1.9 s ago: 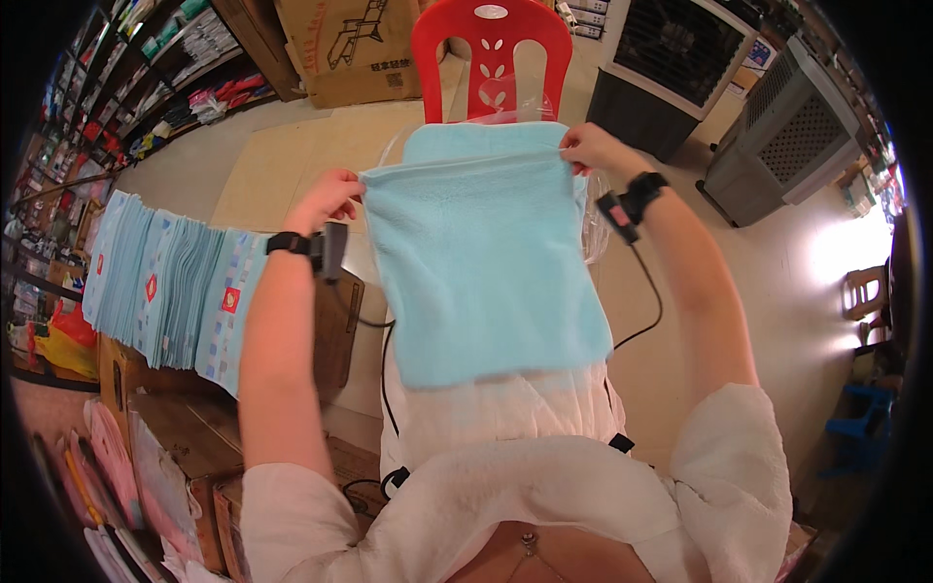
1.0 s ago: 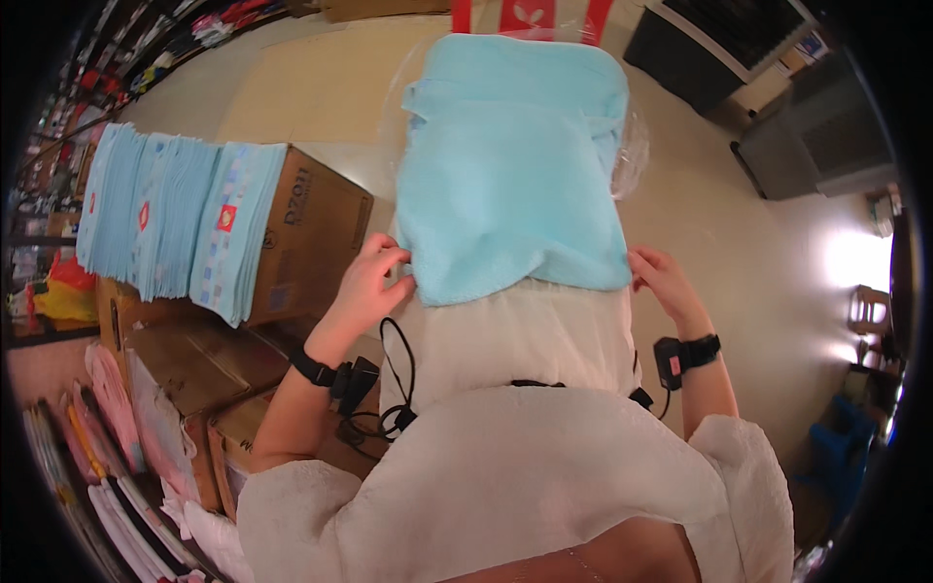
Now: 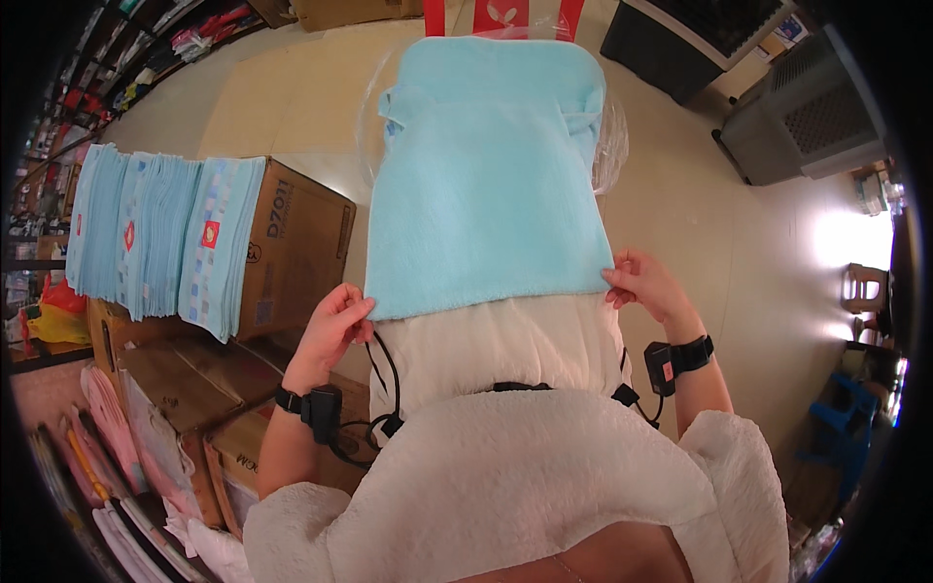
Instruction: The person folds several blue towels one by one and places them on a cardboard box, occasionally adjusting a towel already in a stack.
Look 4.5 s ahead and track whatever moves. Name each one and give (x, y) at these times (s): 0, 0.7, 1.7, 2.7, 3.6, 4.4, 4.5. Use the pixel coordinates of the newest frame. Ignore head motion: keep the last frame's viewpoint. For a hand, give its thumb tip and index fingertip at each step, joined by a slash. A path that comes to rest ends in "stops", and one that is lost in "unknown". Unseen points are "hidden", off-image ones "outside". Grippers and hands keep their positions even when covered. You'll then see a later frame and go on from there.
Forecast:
light blue towel with checkered bands: (488, 216) (491, 259) (490, 251) stops
left hand: (368, 300)/(358, 306) (373, 383)/(386, 385) (377, 155)/(372, 165) (375, 157)/(371, 169) (371, 151)/(369, 153) (449, 143)/(445, 141) (446, 143)/(440, 143)
right hand: (607, 273)/(608, 273) (614, 370)/(609, 370) (558, 134)/(570, 141) (560, 135)/(568, 145) (576, 130)/(579, 141) (505, 136)/(518, 140) (505, 135)/(519, 140)

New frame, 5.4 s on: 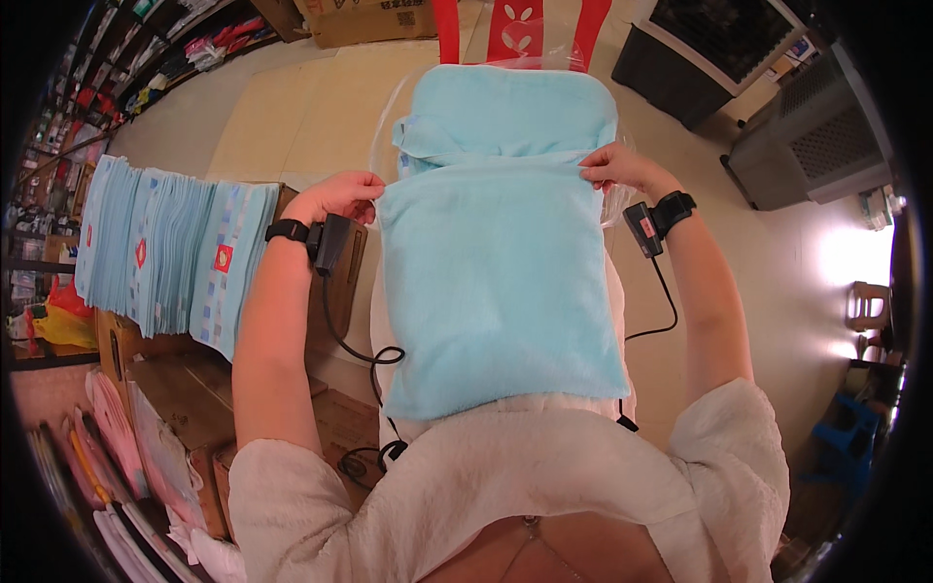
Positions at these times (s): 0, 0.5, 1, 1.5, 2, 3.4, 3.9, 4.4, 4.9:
light blue towel with checkered bands: (499, 284) (490, 223) (496, 267) (497, 283) (494, 281) (329, 296) (186, 260) (209, 265) (223, 268)
left hand: (385, 190)/(383, 197) (352, 123)/(352, 120) (359, 316)/(365, 310) (366, 342)/(373, 337) (389, 348)/(389, 333) (238, 347)/(236, 343) (194, 363)/(187, 355) (219, 362)/(212, 354) (241, 366)/(234, 358)
right hand: (581, 174)/(579, 174) (606, 97)/(606, 97) (629, 293)/(629, 287) (625, 319)/(617, 317) (609, 331)/(608, 320) (439, 138)/(434, 137) (245, 167)/(235, 173) (263, 177)/(255, 182) (282, 191)/(273, 194)

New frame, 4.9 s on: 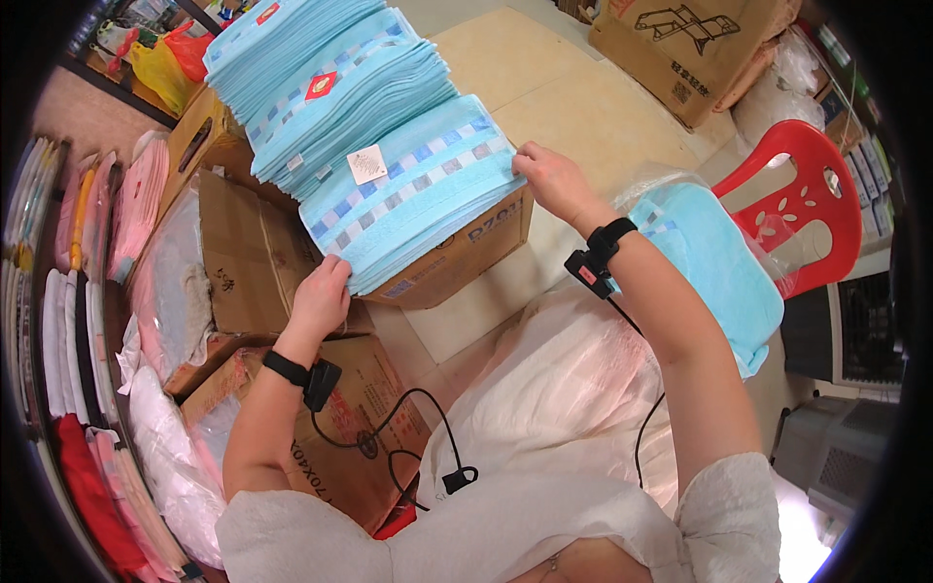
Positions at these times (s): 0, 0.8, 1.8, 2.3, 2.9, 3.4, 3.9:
light blue towel with checkered bands: (413, 189) (424, 173) (435, 202) stops
light blue towel with checkered bands: (707, 262) (707, 262) (741, 316) (753, 367) (768, 438) (762, 466) (794, 541)
left hand: (343, 289)/(343, 277) (415, 228)/(403, 185) (637, 287)/(663, 259) (670, 242)/(681, 229) (567, 183)/(574, 163) (743, 281)/(739, 272) (785, 415)/(795, 393)
right hand: (530, 175)/(521, 170) (752, 215)/(750, 199) (722, 375)/(742, 355) (750, 409)/(757, 403) (813, 471)/(814, 470) (837, 406)/(838, 388) (799, 438)/(811, 434)

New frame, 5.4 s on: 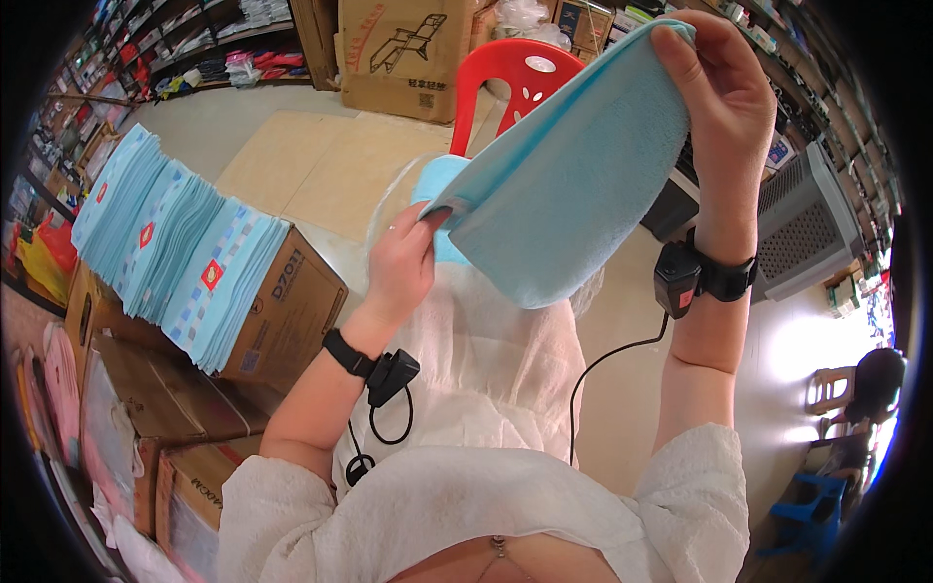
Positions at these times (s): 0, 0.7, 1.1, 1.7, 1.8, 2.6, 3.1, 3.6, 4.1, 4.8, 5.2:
light blue towel with checkered bands: (569, 182) (501, 183) (497, 176) (534, 170) (552, 178) (476, 298) (472, 324) (475, 318) (472, 299) (472, 318) (473, 332)
left hand: (434, 241)/(448, 221) (354, 184)/(338, 192) (317, 111)/(302, 119) (275, 96)/(284, 74) (230, 91)/(239, 77) (362, 214)/(359, 206) (352, 346)/(362, 340) (355, 338)/(360, 332) (320, 266)/(315, 258) (364, 370)/(365, 367) (370, 375)/(376, 368)
right hand: (671, 31)/(678, 27) (670, 114)/(667, 107) (665, 126)/(657, 117) (750, 158)/(735, 141) (797, 185)/(781, 159) (597, 252)/(598, 242) (563, 379)/(557, 373) (578, 365)/(578, 353) (650, 274)/(648, 275) (589, 364)/(583, 357) (581, 376)/(572, 373)

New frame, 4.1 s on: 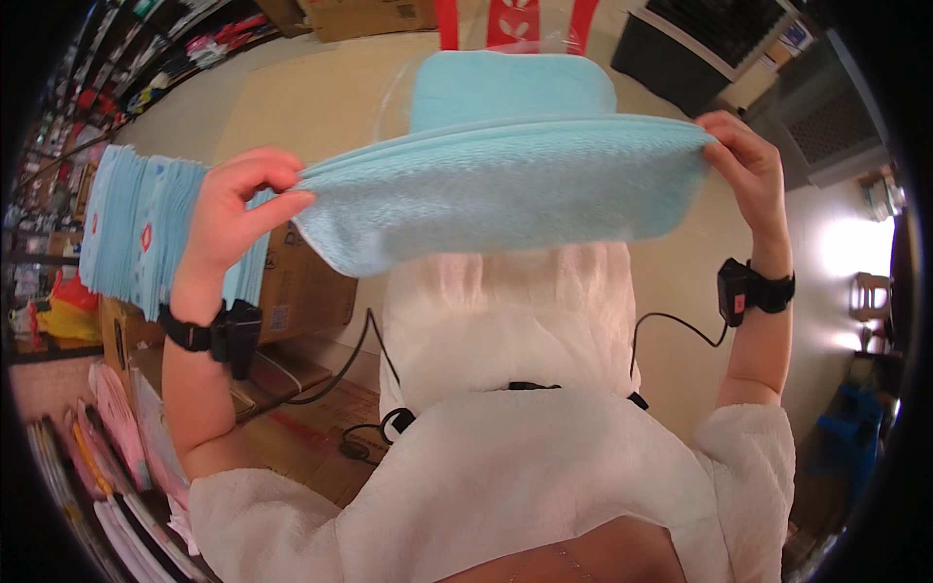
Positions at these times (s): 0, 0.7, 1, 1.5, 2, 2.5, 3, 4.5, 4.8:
light blue towel with checkered bands: (496, 189) (504, 217) (508, 232) (504, 231) (502, 224) (500, 231) (500, 231) (219, 227) (241, 247)
left hand: (309, 194)/(301, 187) (395, 297)/(395, 294) (404, 301)/(409, 292) (419, 211)/(424, 192) (411, 188)/(416, 190) (416, 197)/(408, 217) (417, 304)/(413, 287) (172, 319)/(180, 315) (218, 324)/(224, 328)
right hand: (706, 144)/(703, 146) (646, 257)/(638, 249) (638, 271)/(627, 268) (645, 262)/(631, 257) (646, 258)/(635, 254) (638, 260)/(630, 258) (630, 270)/(621, 264) (246, 120)/(259, 116) (257, 162)/(267, 156)

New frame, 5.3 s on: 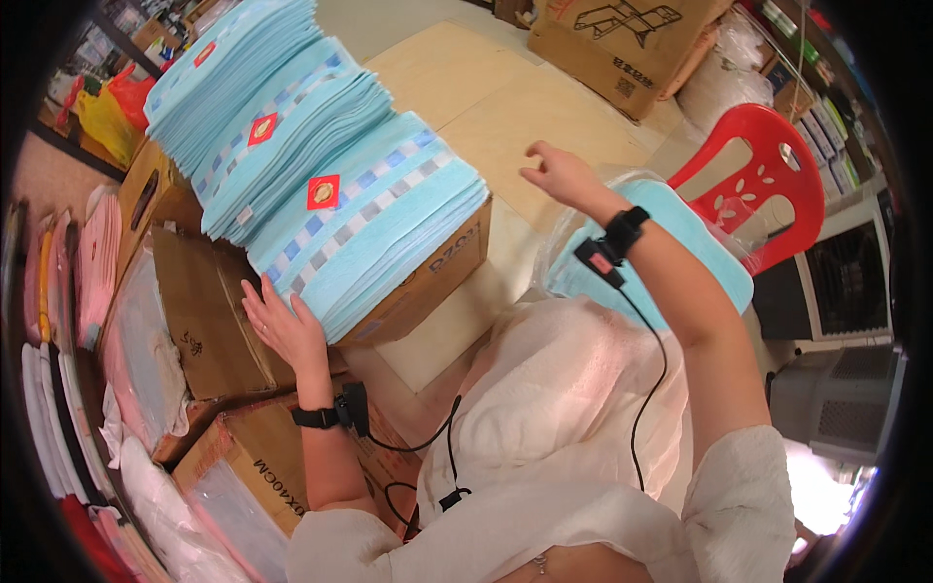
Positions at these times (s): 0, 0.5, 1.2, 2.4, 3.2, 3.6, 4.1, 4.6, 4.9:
light blue towel with checkered bands: (685, 240) (685, 240) (660, 282) (650, 282) (741, 311) (728, 326) (728, 327) (730, 325) (719, 326)
left hand: (296, 294)/(266, 277) (396, 266)/(371, 237) (549, 258)/(538, 265) (520, 265)/(513, 262) (714, 335)/(732, 293) (709, 371)/(716, 353) (704, 374)/(709, 363) (713, 379)/(708, 367) (744, 319)/(747, 289)
right hand: (527, 170)/(534, 156) (759, 319)/(750, 318) (686, 373)/(672, 374) (681, 391)/(683, 394) (759, 388)/(762, 372) (721, 384)/(721, 374) (728, 376)/(729, 373) (719, 374)/(725, 370) (736, 369)/(745, 355)

